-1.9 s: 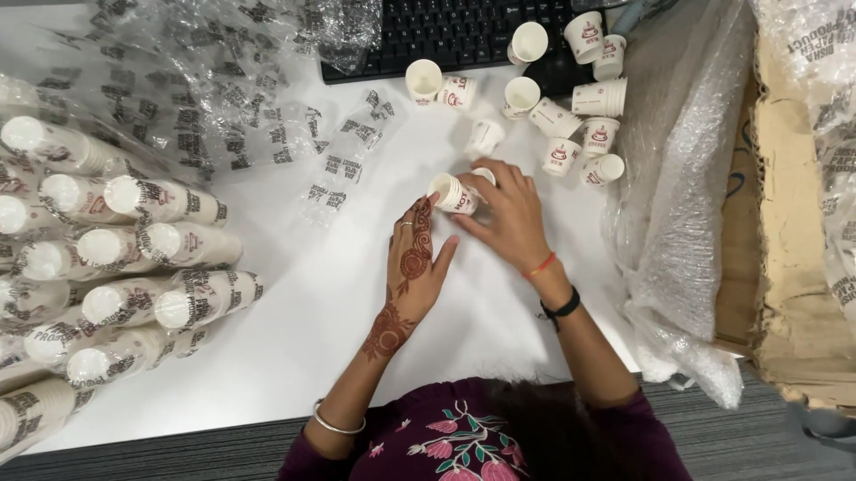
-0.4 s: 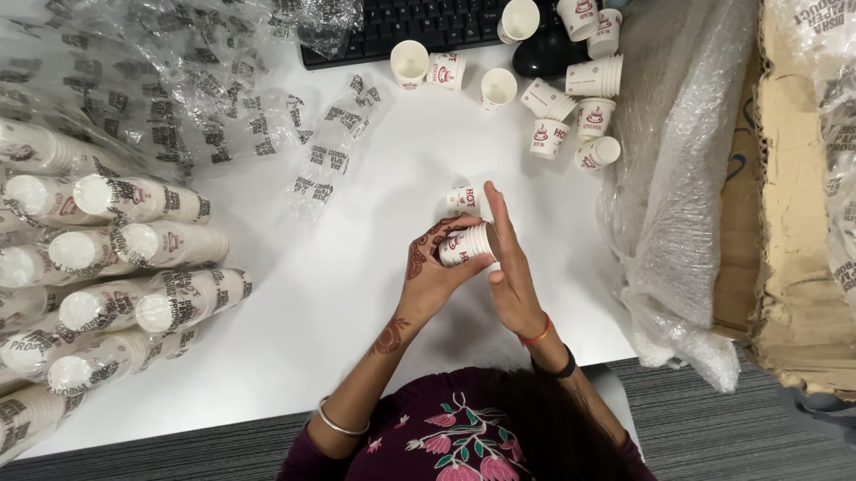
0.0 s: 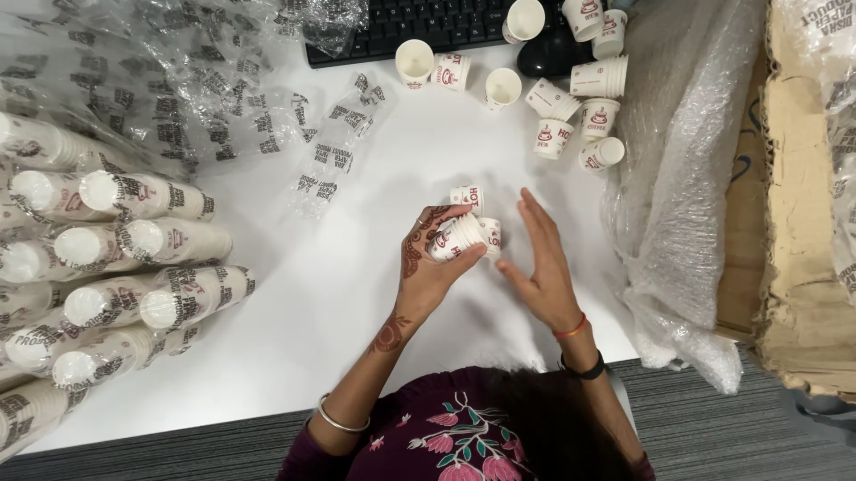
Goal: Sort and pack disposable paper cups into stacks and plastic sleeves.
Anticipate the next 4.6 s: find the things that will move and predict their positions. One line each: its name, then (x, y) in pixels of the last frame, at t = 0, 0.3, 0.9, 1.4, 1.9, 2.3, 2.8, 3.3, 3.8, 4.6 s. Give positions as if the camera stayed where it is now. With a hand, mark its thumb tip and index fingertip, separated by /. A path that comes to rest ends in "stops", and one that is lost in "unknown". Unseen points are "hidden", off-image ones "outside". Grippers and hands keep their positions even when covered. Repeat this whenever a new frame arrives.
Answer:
stack of white paper cups: (457, 237) (458, 237) (462, 240) (464, 241) (466, 245) (467, 245) (469, 244) (472, 246) (477, 250) (457, 248)
white paper cup with red print: (490, 238) (486, 229) (529, 230) (516, 238) (513, 240) (501, 233) (495, 235) (489, 241) (493, 245) (543, 198)
left hand: (484, 249)/(471, 209) (484, 248)/(470, 211) (489, 255)/(473, 211) (490, 257)/(476, 213) (495, 261)/(481, 217) (496, 264)/(483, 218) (493, 262)/(481, 220) (494, 262)/(484, 219) (504, 265)/(493, 225) (444, 223)/(466, 216)
right hand: (496, 263)/(521, 200) (473, 267)/(472, 234) (528, 222)/(524, 201) (512, 233)/(515, 209) (511, 233)/(536, 224) (526, 228)/(515, 223) (513, 232)/(501, 234) (500, 242)/(492, 228) (497, 249)/(499, 224) (536, 214)/(547, 191)

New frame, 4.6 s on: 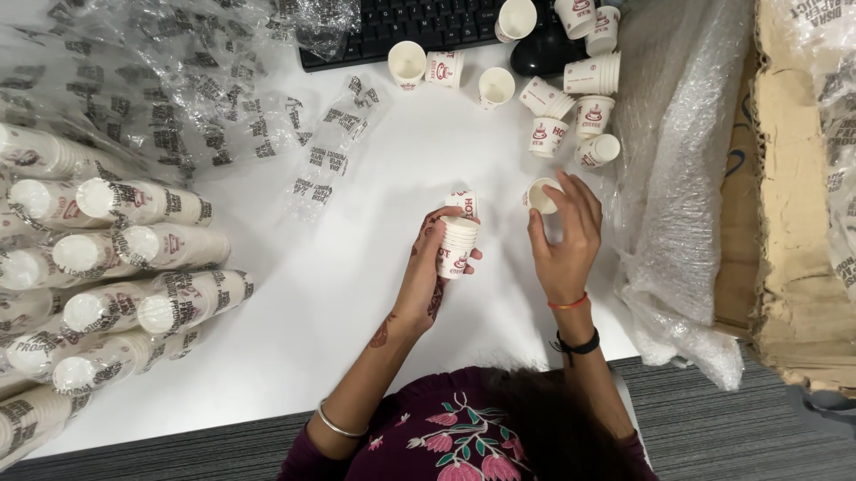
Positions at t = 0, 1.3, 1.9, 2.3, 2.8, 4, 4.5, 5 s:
stack of white paper cups: (456, 247) (451, 249) (444, 212) (484, 209) stops
white paper cup with red print: (460, 203) (460, 203) (541, 196) (577, 189) (564, 192) (553, 192) hidden hidden
short stack of white paper cups: (591, 75) (591, 75) (591, 75) (591, 75) (591, 75) (586, 76) (524, 187) (567, 186)
left hand: (442, 223)/(465, 215) (429, 221)/(457, 213) (456, 226)/(435, 199) (496, 231)/(486, 206) (513, 238)/(503, 208) (512, 237)/(515, 229) (537, 223)/(518, 169) (476, 187)/(452, 128)
right hand: (534, 212)/(545, 189) (471, 237)/(464, 200) (522, 216)/(542, 188) (554, 207)/(567, 170) (532, 214)/(545, 177) (589, 96)/(603, 66) (555, 196)/(572, 192) (593, 199)/(611, 184)

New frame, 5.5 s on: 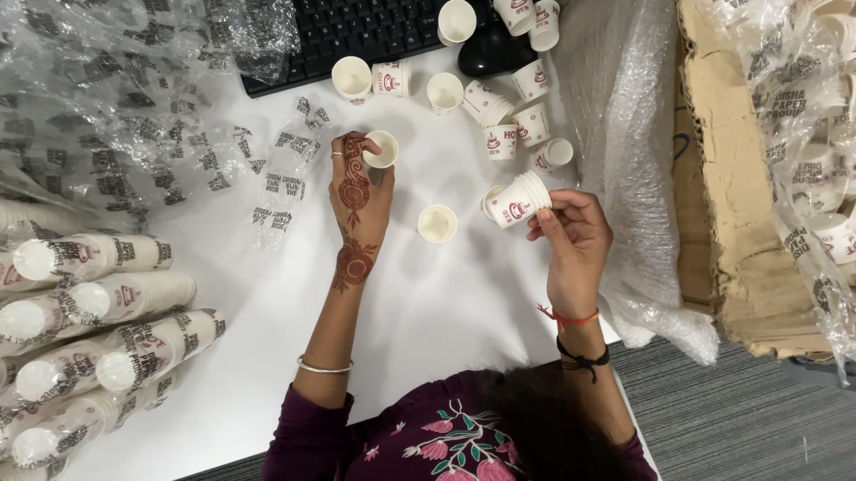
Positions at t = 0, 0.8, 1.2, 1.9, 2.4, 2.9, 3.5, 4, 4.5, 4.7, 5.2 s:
stack of white paper cups: (437, 223) (437, 223) (437, 223) (434, 238) (439, 246) (436, 232) (405, 245) stops
white paper cup with red print: (491, 204) (491, 204) (503, 204) (484, 201) (476, 225) hidden hidden hidden hidden hidden hidden
short stack of white paper cups: (518, 199) (526, 199) (510, 198) (506, 197) (489, 217) (445, 226) hidden hidden hidden hidden hidden
white paper cup with red print: (380, 148) (374, 152) (374, 152) (374, 152) (374, 152) (374, 152) (374, 152) (376, 160) (383, 168) stops
short stack of white paper cups: (487, 103) (487, 103) (487, 103) (487, 103) (487, 103) (487, 103) (487, 103) (467, 112) (453, 155) (446, 168) (437, 171)
left hand: (388, 162)/(373, 152) (497, 234)/(493, 172) (461, 256)/(436, 191) (452, 248)/(438, 200) (466, 261)/(453, 209) (450, 256)/(433, 201) (373, 250)/(327, 181) (397, 178)/(389, 139) (409, 181)/(391, 147) (412, 165)/(380, 147) (382, 154)/(389, 142)
right hand: (541, 210)/(548, 197) (539, 219)/(546, 206) (495, 231)/(502, 207) (519, 212)/(513, 205) (505, 228)/(500, 224) (444, 253)/(448, 238) (482, 211)/(489, 174) (467, 139)/(479, 98) (460, 185)/(472, 137) (454, 192)/(460, 149) (442, 191)/(451, 141)

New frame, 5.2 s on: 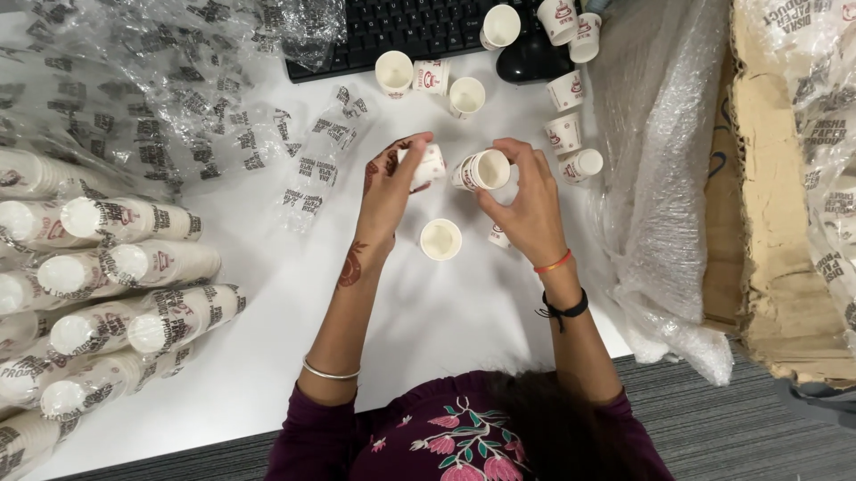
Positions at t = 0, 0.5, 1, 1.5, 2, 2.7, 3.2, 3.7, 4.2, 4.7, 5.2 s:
white paper cup with red print: (423, 164) (420, 157) (460, 182) (499, 187) (503, 218) (456, 171) (461, 169) (463, 160) (478, 168) hidden hidden
short stack of white paper cups: (483, 171) (480, 176) (480, 176) (480, 176) (480, 176) (480, 176) (480, 176) (480, 176) (480, 176) (477, 184) (499, 208)
white paper cup with red print: (500, 235) (500, 235) (505, 222) (522, 217) (517, 221) (464, 174) (471, 172) hidden hidden hidden hidden
white paper cup with red print: (563, 134) (563, 134) (563, 134) (563, 134) (563, 134) (520, 156) (497, 192) (471, 165) hidden hidden hidden
white paper cup with red print: (582, 166) (582, 166) (582, 166) (582, 166) (582, 166) (582, 166) (582, 166) (568, 171) (551, 177) (478, 182) (531, 198)
left hand: (428, 150)/(433, 140) (417, 153)/(414, 127) (468, 191)/(465, 153) (507, 208)/(503, 144) (515, 241)/(527, 173) (460, 180)/(452, 122) (466, 178)/(468, 135) (485, 179)/(488, 133) (483, 202)/(501, 135) (442, 197)/(427, 111) (354, 222)/(319, 165)
right hand: (480, 193)/(496, 144) (496, 233)/(516, 175) (509, 244)/(504, 191) (524, 222)/(526, 179) (524, 224)/(514, 197) (512, 176)/(541, 133) (477, 213)/(501, 174) (552, 177)/(562, 144) (531, 184)/(564, 159) (463, 205)/(474, 196) (487, 232)/(521, 183)

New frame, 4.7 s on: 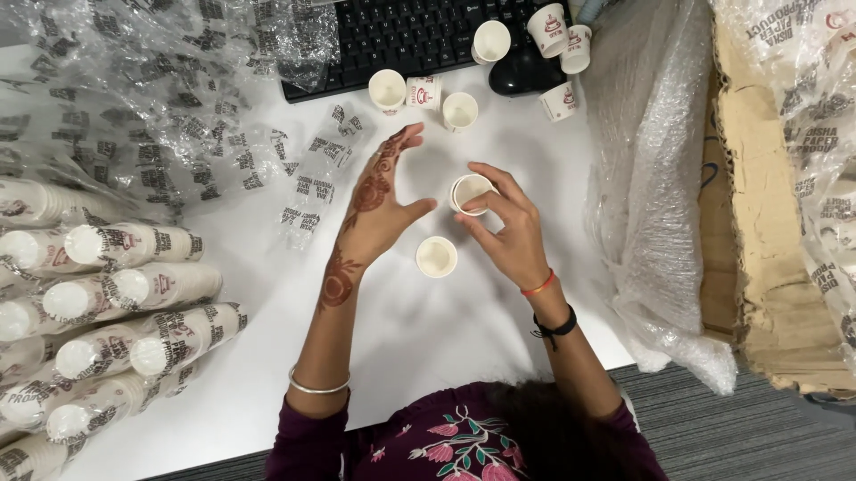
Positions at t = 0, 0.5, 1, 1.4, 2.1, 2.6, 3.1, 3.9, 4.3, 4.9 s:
stack of white paper cups: (436, 257) (436, 257) (444, 262) (497, 230) (528, 250) (544, 276) (546, 284) (471, 269) (420, 264) (430, 238)
short stack of white paper cups: (471, 195) (489, 221) hidden hidden hidden hidden hidden hidden hidden hidden
white paper cup with red print: (472, 192) (520, 211) hidden hidden hidden hidden hidden hidden hidden hidden
clear printed plastic sleeve: (318, 175) (318, 175) (289, 184) (382, 212) (413, 239) (425, 220) (412, 253) (373, 221) (379, 196) (401, 196)
left hand: (437, 209)/(420, 124) (351, 234)/(315, 179) (365, 188)/(318, 134) (399, 245)/(368, 176) (424, 321)/(405, 255) (458, 270)/(457, 259) (467, 263)/(471, 251) (441, 266)/(442, 260) (407, 248)/(367, 207) (427, 255)/(431, 252)
right hand: (459, 215)/(469, 206) (481, 244)/(513, 194) (429, 285)/(437, 227) (491, 242)/(530, 189) (541, 252)/(548, 219) (547, 285)/(581, 242) (532, 291)/(616, 270) (466, 294)/(517, 260) (457, 316)/(442, 263) (449, 302)/(449, 230)

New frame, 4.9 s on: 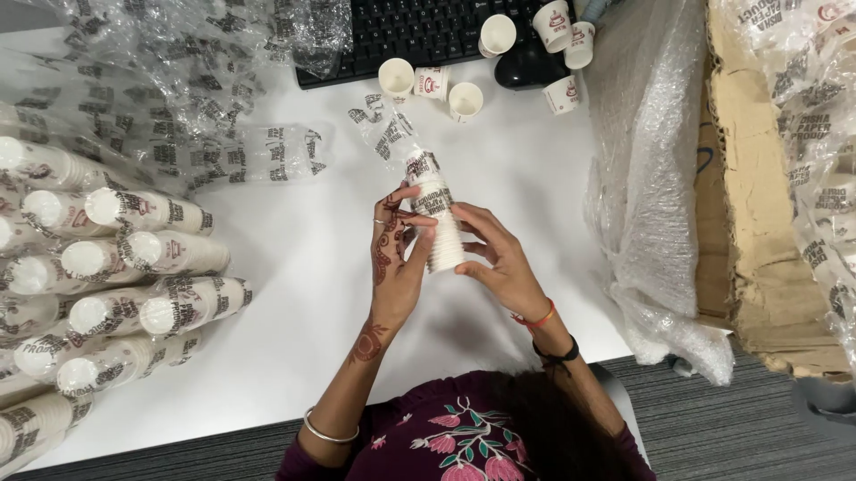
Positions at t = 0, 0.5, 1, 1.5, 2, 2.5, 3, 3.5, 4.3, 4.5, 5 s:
stack of white paper cups: (435, 211) (446, 204) (456, 221) (475, 229) (506, 239) (494, 243) (502, 209) (481, 202) (468, 203) stops
clear printed plastic sleeve: (408, 160) (426, 174) (429, 198) (448, 228) (503, 239) (494, 243) (502, 209) (481, 202) (468, 203) stops
left hand: (431, 227)/(435, 225) (467, 267)/(453, 224) (448, 237)/(448, 227) (477, 247)/(479, 204) (538, 263)/(529, 211) (527, 251)/(524, 203) (531, 218)/(516, 181) (509, 213)/(492, 152) (464, 201)/(480, 183) (455, 203)/(474, 192) (465, 187)/(477, 187)
right hand: (451, 274)/(453, 205) (479, 250)/(481, 226) (485, 229)/(493, 219) (498, 224)/(497, 203) (518, 221)/(503, 118) (510, 214)/(469, 123) (511, 229)/(514, 157) (485, 219)/(486, 208) (494, 215)/(502, 191) (481, 222)/(487, 196) (481, 214)/(483, 185)

